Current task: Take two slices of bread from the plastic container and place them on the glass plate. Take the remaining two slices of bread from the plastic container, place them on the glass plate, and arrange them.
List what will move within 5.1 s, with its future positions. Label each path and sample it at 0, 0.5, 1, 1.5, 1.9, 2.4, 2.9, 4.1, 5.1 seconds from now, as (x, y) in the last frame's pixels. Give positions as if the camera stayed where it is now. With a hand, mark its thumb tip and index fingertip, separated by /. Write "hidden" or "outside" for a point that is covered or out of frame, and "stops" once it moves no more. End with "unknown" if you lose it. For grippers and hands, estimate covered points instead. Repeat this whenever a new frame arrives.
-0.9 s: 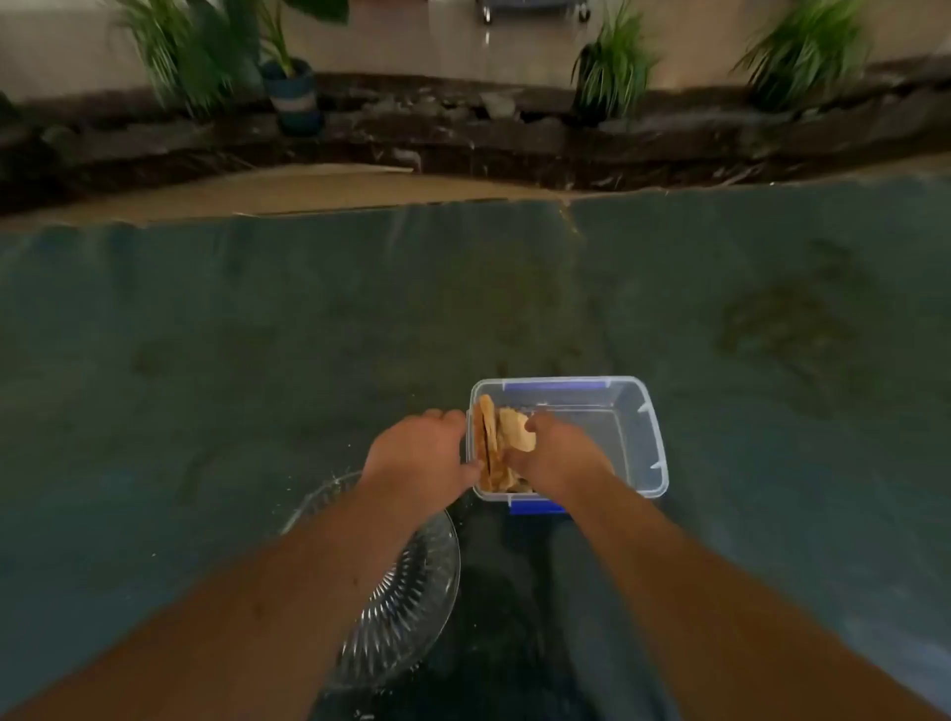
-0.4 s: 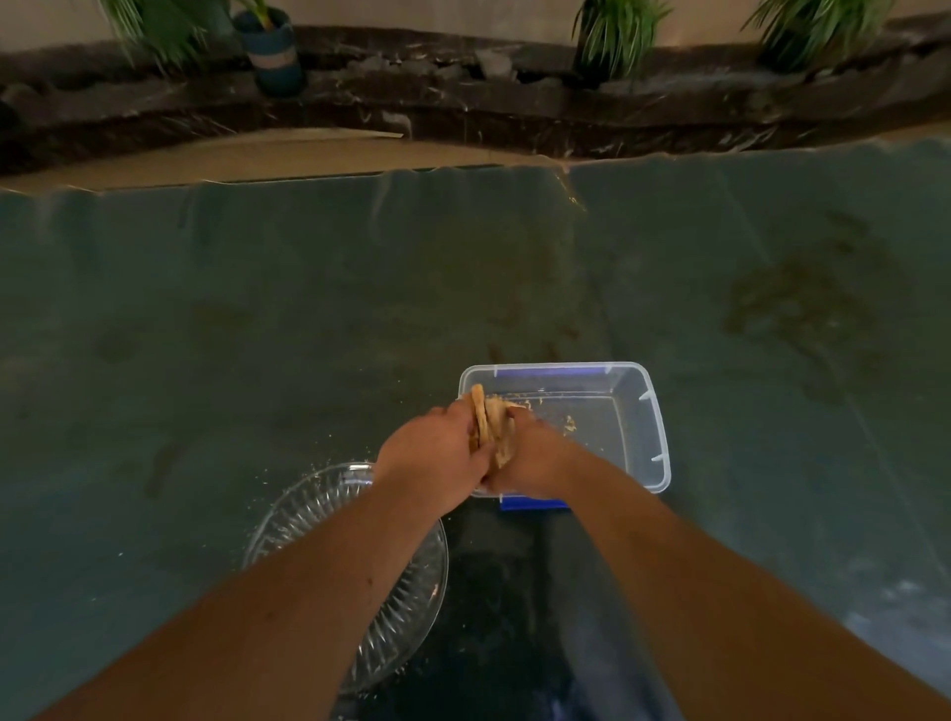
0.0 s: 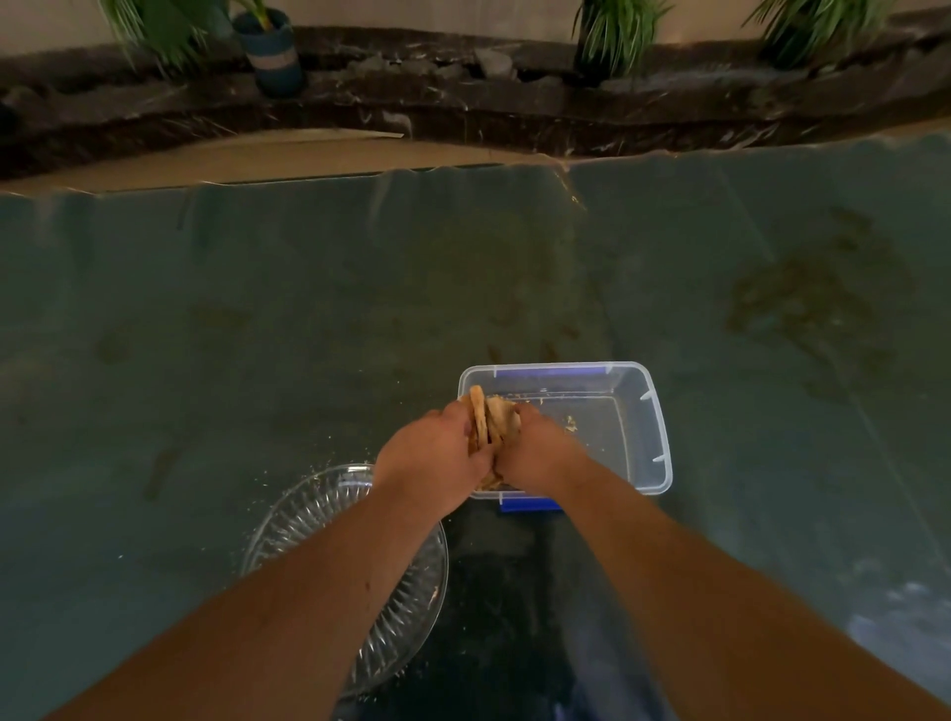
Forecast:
slice of bread: (499, 425) (519, 398) (334, 490) (302, 547) (296, 532) (295, 532) (280, 525) stops
slice of bread: (492, 422) (543, 375) (376, 465) (380, 527) (384, 519) (376, 520) (389, 527) stops
slice of bread: (470, 444) (470, 444) (470, 444) (470, 444) (470, 444) (470, 444) (470, 444) (453, 418) (262, 614)
slice of bread: (478, 415) (478, 415) (478, 415) (478, 415) (478, 415) (478, 415) (486, 435) (519, 428) (371, 593)
left hand: (493, 440)/(471, 422) (504, 388)/(480, 385) (324, 476)/(317, 481) (288, 530)/(269, 528) (279, 513)/(263, 509) (305, 568)/(305, 551) (434, 416)/(420, 439) (432, 407)/(423, 396) (233, 611)/(212, 582)
right hand: (487, 446)/(487, 440) (539, 399)/(534, 410) (356, 496)/(347, 470) (395, 504)/(395, 504) (405, 493)/(406, 503) (381, 559)/(373, 520) (463, 411)/(512, 407) (532, 412)/(523, 427) (402, 566)/(415, 561)

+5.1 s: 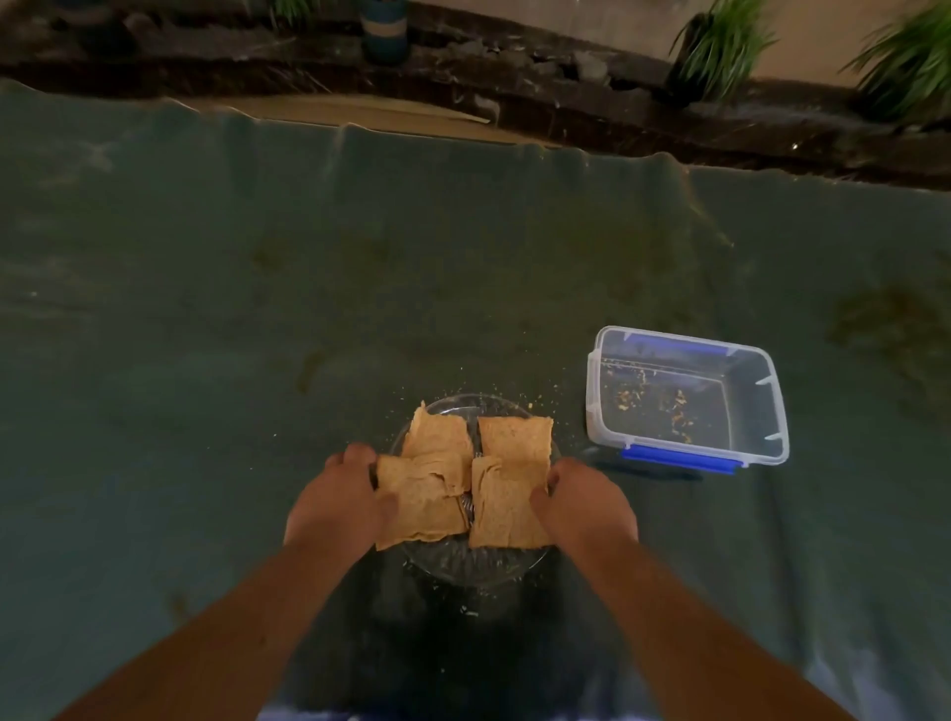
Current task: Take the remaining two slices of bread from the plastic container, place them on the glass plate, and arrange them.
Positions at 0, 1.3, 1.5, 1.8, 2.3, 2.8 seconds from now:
slice of bread: (438, 443) (449, 438) (452, 428) stops
slice of bread: (419, 500) (451, 545) (451, 545) (457, 534) (444, 508) (460, 516)
slice of bread: (508, 502) (506, 553) (506, 553) (500, 545) (509, 514) (502, 518)
left hand: (390, 494)/(373, 466) (469, 505)/(457, 476) (471, 494)/(463, 458) (466, 533)/(454, 504) (453, 541)/(443, 507) (477, 483)/(457, 424)
right hand: (540, 484)/(548, 484) (518, 506)/(504, 472) (519, 495)/(501, 448) (497, 534)/(497, 502) (506, 526)/(499, 489) (484, 484)/(508, 420)

